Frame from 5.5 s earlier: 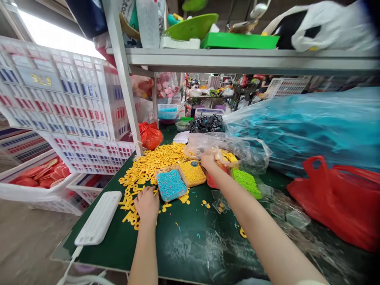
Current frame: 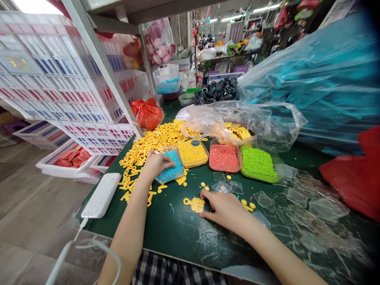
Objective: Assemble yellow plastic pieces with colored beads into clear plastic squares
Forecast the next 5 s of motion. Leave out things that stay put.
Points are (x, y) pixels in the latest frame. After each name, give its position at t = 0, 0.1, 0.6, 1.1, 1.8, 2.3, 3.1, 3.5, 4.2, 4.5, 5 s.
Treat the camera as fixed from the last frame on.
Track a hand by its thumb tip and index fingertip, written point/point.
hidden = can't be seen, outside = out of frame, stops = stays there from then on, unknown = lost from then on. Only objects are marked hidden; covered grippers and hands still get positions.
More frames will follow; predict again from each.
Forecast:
left hand: (175, 164)/(173, 167) (176, 165)/(173, 167) (176, 163)/(171, 166) (176, 159)/(174, 160) (203, 198)/(206, 199) (205, 199)/(207, 201) (203, 199)/(207, 200) (203, 199)/(208, 199) (201, 199)/(207, 197) (201, 200)/(209, 199) (201, 194)/(207, 191)

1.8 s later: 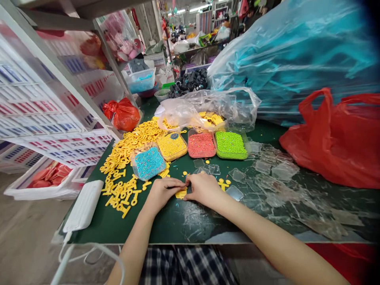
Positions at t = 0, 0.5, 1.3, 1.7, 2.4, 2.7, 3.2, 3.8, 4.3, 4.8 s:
left hand: (183, 186)/(187, 187) (186, 187)/(189, 188) (185, 187)/(189, 187) (185, 187)/(190, 187) (183, 187)/(189, 185) (183, 188)/(190, 186) (180, 183)/(186, 179) (174, 145)/(173, 146) (184, 151)/(180, 151) (183, 169)/(184, 168)

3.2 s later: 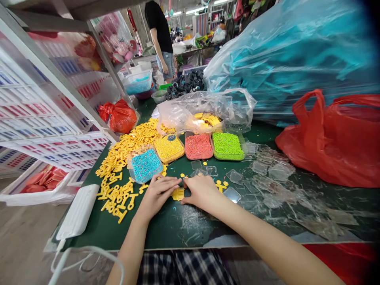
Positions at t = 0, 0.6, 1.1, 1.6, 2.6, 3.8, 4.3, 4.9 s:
left hand: (176, 186)/(183, 182) (170, 147)/(169, 148) (181, 153)/(177, 154) (180, 172)/(180, 171) (178, 189)/(180, 187) (177, 186)/(181, 184) (177, 190)/(178, 189) (178, 190)/(178, 190)
right hand: (182, 203)/(186, 188) (183, 203)/(185, 185) (184, 203)/(186, 183) (182, 203)/(186, 187) (182, 200)/(184, 190) (187, 197)/(187, 195) (185, 191)/(186, 193) (181, 192)/(182, 194)

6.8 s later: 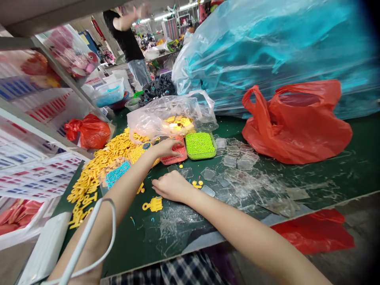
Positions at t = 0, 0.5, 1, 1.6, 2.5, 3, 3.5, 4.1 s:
left hand: (180, 155)/(182, 148) (181, 151)/(177, 153) (151, 194)/(154, 194) (158, 208)/(163, 204) (159, 212)/(159, 213) (188, 157)/(189, 158) (205, 150)/(206, 146) (181, 144)/(181, 144)
right hand: (154, 187)/(158, 186) (155, 187)/(159, 186) (159, 209)/(160, 192) (159, 211)/(163, 200) (159, 212)/(162, 200) (152, 189)/(148, 174) (164, 163)/(163, 153) (157, 179)/(154, 170)

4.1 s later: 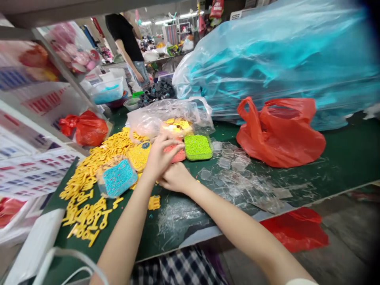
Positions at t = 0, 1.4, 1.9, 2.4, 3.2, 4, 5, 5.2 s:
yellow plastic ridged base with ring: (154, 203) (154, 203) (153, 204) (154, 204) hidden (148, 209) (147, 211) (145, 210)
clear plastic square cover: hidden hidden hidden hidden hidden hidden (206, 167) (174, 178)
left hand: (182, 144)/(182, 145) (155, 207)/(159, 206) (154, 207)/(158, 205) (157, 210)/(158, 209) (154, 209)/(155, 208) (144, 207)/(151, 204) (142, 204)/(150, 205) (137, 203)/(147, 200)
right hand: (157, 177)/(153, 169) (157, 210)/(159, 199) (158, 209)/(159, 200) (158, 209)/(159, 200) (151, 192)/(143, 197) unknown

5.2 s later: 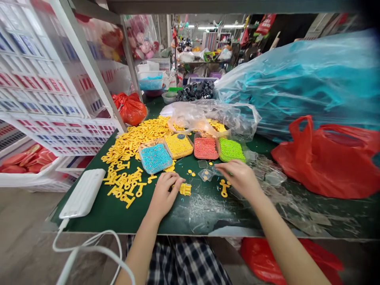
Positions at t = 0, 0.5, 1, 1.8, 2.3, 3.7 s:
clear plastic square cover: (215, 169) (195, 193) (190, 184) (190, 186) (189, 184) (186, 188)
left hand: (181, 180)/(185, 182) (196, 197)/(198, 182) (191, 182)/(194, 173) (195, 182)/(191, 174) (182, 179)/(181, 168) (189, 195)/(184, 188)
right hand: (219, 170)/(214, 169) (196, 208)/(193, 214) (192, 190)/(190, 174) (190, 190)/(191, 184) (191, 190)/(192, 179) (188, 195)/(189, 186)

